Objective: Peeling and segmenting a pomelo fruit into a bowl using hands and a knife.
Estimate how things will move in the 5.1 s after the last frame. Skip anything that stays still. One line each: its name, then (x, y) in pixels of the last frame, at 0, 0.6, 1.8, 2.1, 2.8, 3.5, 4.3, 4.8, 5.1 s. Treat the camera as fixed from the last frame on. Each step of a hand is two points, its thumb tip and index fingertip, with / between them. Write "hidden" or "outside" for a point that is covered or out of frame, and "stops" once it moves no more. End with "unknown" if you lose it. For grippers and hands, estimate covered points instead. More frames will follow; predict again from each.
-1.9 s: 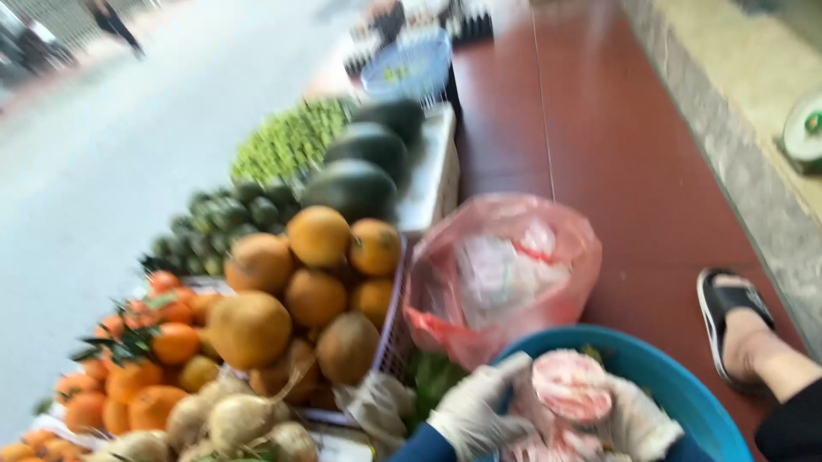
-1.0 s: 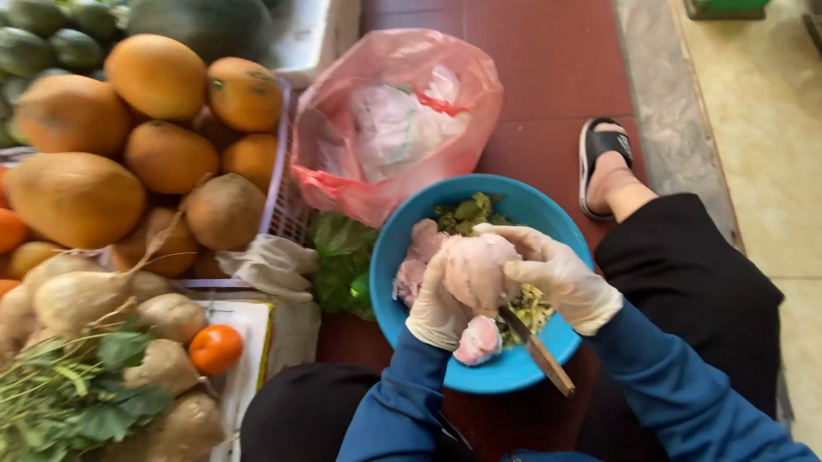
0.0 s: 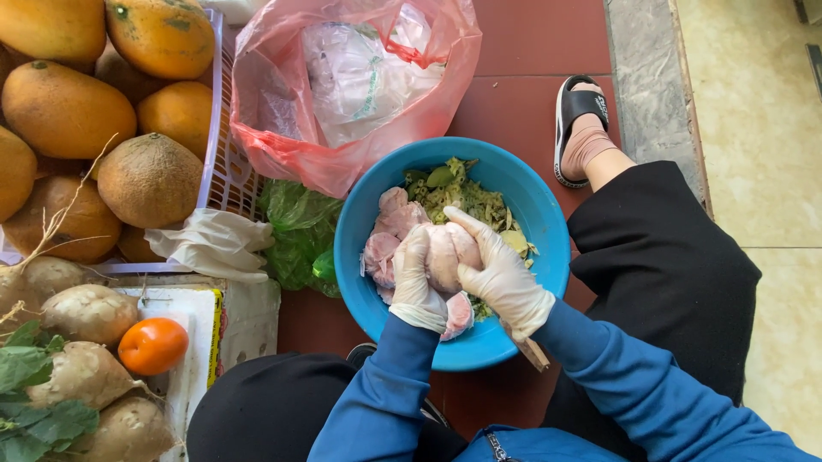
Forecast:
peeled pink pomelo: (448, 255) (481, 285) (489, 270) (475, 267) (476, 272) (468, 262) (322, 268) (330, 261) (330, 262)
pink pomelo segment: hidden hidden hidden hidden hidden hidden (430, 236) (430, 204) (444, 202)
left hand: (427, 230)/(418, 225) (456, 251)/(456, 252) (467, 249)/(458, 230) (488, 257)/(460, 230) (480, 254)/(460, 231) (481, 252)/(450, 237) (293, 255)/(277, 247) (295, 254)/(290, 244) (297, 248)/(293, 242)
right hand: (461, 269)/(450, 214) (493, 286)/(475, 242) (497, 290)/(476, 218) (482, 285)/(459, 231) (492, 276)/(473, 211) (461, 253)/(462, 220) (400, 230)/(404, 216) (426, 223)/(426, 216) (433, 202)/(438, 196)

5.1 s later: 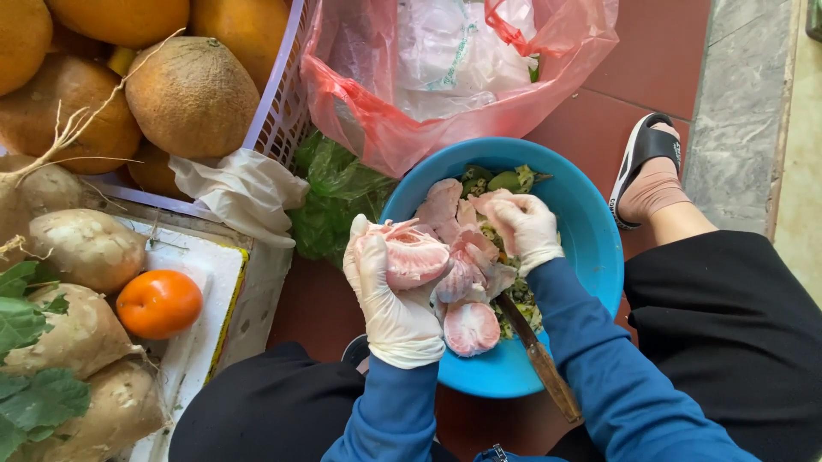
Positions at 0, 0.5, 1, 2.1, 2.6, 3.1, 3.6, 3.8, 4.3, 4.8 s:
peeled pink pomelo: (406, 258) (413, 260) (415, 259) (515, 273) (493, 283) (488, 283) (502, 290) (506, 297) (506, 286) (492, 289)
pink pomelo segment: (495, 209) (478, 212) (475, 210) (491, 210) stops
left hand: (377, 234)/(362, 221) (384, 234)/(368, 221) (385, 233)/(372, 219) (497, 261)/(468, 238) (465, 238)/(457, 232) (450, 232)/(445, 229) (483, 243)/(477, 240) (494, 245)/(485, 244) (491, 247)/(486, 246) (469, 241)/(471, 242)
right hand: (495, 209)/(498, 204) (498, 207)/(506, 205) (502, 214)/(509, 202) (503, 303)/(510, 234) (506, 269)/(500, 254) (510, 324)/(516, 237) (531, 303)/(517, 242) (526, 293)/(516, 254) (522, 267)/(516, 237) (511, 251)/(499, 237)

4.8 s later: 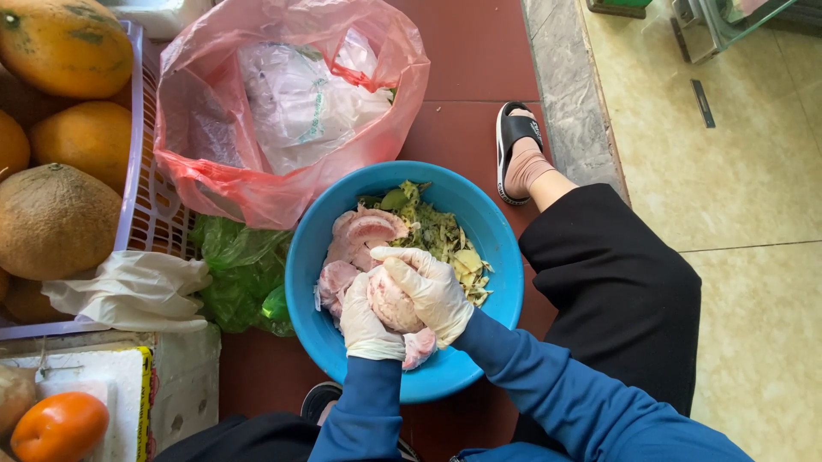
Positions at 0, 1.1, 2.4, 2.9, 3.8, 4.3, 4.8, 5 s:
peeled pink pomelo: (393, 299) (404, 291) (408, 306) (406, 306) (405, 312) (416, 299) (418, 288) (422, 290)
pink pomelo segment: hidden (391, 248) (370, 252) stops
left hand: (367, 262)/(371, 262) (343, 267)/(356, 263) (373, 253)/(389, 248) (374, 255)/(390, 250) (373, 264)/(389, 258) (378, 260)/(394, 254) stops
right hand: (385, 262)/(375, 252) (383, 245)/(389, 242) (549, 188)/(551, 189) (562, 204)/(556, 194) (575, 232)/(576, 223) (534, 195)/(538, 194) (555, 203)/(563, 201) (549, 209)/(553, 210)

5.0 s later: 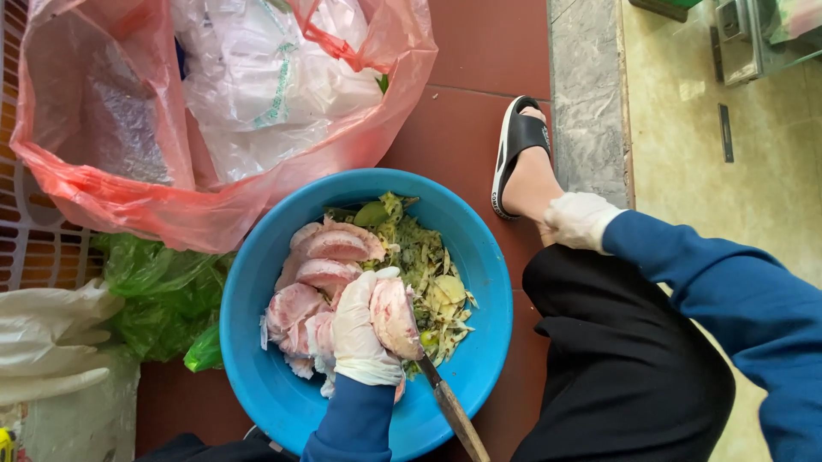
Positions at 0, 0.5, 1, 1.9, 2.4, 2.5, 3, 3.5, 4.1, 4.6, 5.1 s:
peeled pink pomelo: (393, 317) (393, 317) (403, 317) (395, 323) (386, 325) (382, 328) (382, 334) (392, 331) (386, 329) (382, 316) (379, 322)
left hand: (351, 279)/(369, 271) (365, 277)/(384, 271) (377, 275)/(396, 270) (365, 283)/(384, 276) (358, 286)/(378, 280) (357, 288)/(377, 282) (364, 289)/(384, 285) (378, 281)/(399, 278) (358, 286)/(381, 279) (357, 272)/(380, 265) (349, 284)/(375, 265)
right hand: (539, 231)/(541, 232) (523, 213)/(526, 213) (572, 147)/(545, 127) (552, 196)/(551, 196) (547, 205)/(547, 192) (545, 208)/(546, 198) (538, 219)/(535, 214) (569, 225)/(568, 219) (544, 198)/(541, 193) (571, 198)/(561, 184) (624, 159)/(627, 157)

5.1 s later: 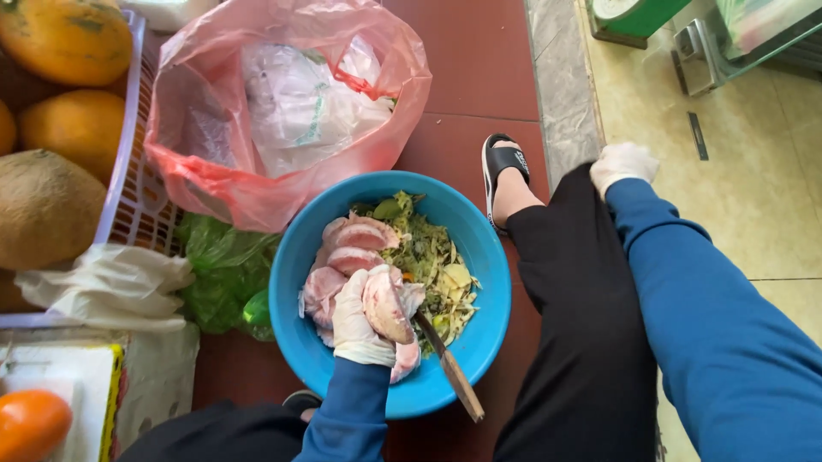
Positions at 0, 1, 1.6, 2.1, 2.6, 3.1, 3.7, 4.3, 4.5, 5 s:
peeled pink pomelo: (387, 305) (395, 310) (390, 299) (392, 289) (396, 310) (373, 307) (367, 310) (373, 309) (376, 307) (387, 322)
left hand: (360, 272)/(382, 259) (370, 268)/(361, 265) (364, 264)/(353, 257) (362, 253)/(362, 259) (382, 269)/(374, 269) (348, 266)/(355, 274) (339, 272)/(346, 281) (337, 273)/(344, 281) (338, 278)/(345, 284) (356, 291)/(348, 293)
right hand: (597, 166)/(602, 165) (405, 317)/(392, 274) (399, 312)/(393, 264) (402, 351)/(392, 260) (394, 289)/(384, 287) (366, 294)/(362, 268) (358, 287)/(365, 251) (377, 278)/(388, 242) (386, 268)/(389, 248) (384, 291)/(391, 295)

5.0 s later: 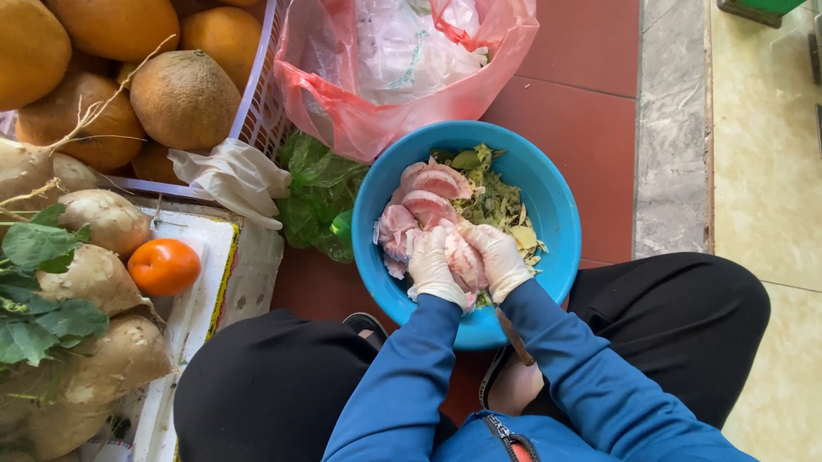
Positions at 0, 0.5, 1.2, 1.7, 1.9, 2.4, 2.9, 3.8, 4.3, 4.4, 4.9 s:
peeled pink pomelo: (461, 257) (436, 256) (440, 237) (436, 228) (439, 229) (457, 238) (444, 233) (449, 248) (434, 255) (437, 254) (430, 238)
pink pomelo segment: hidden hidden hidden hidden hidden hidden hidden (467, 241) (460, 170) (450, 162) (442, 164)
left hand: (439, 223)/(429, 226) (433, 229)/(427, 229) (425, 215)/(415, 206) (414, 209)/(408, 200) (416, 208)/(412, 200) (455, 216)/(442, 196) (429, 206)/(427, 208) (422, 221)/(426, 222) (414, 231)/(425, 225) (408, 229)/(425, 224) (409, 222)/(412, 209)
right hand: (465, 227)/(470, 233) (428, 186)/(430, 164) (435, 219)/(435, 210) (434, 253)/(423, 197) (441, 253)/(433, 184) (458, 218)/(456, 211) (434, 209)/(433, 184) (438, 223)/(442, 214) (448, 184)/(446, 162) (444, 171)/(440, 149) (427, 218)/(425, 208)

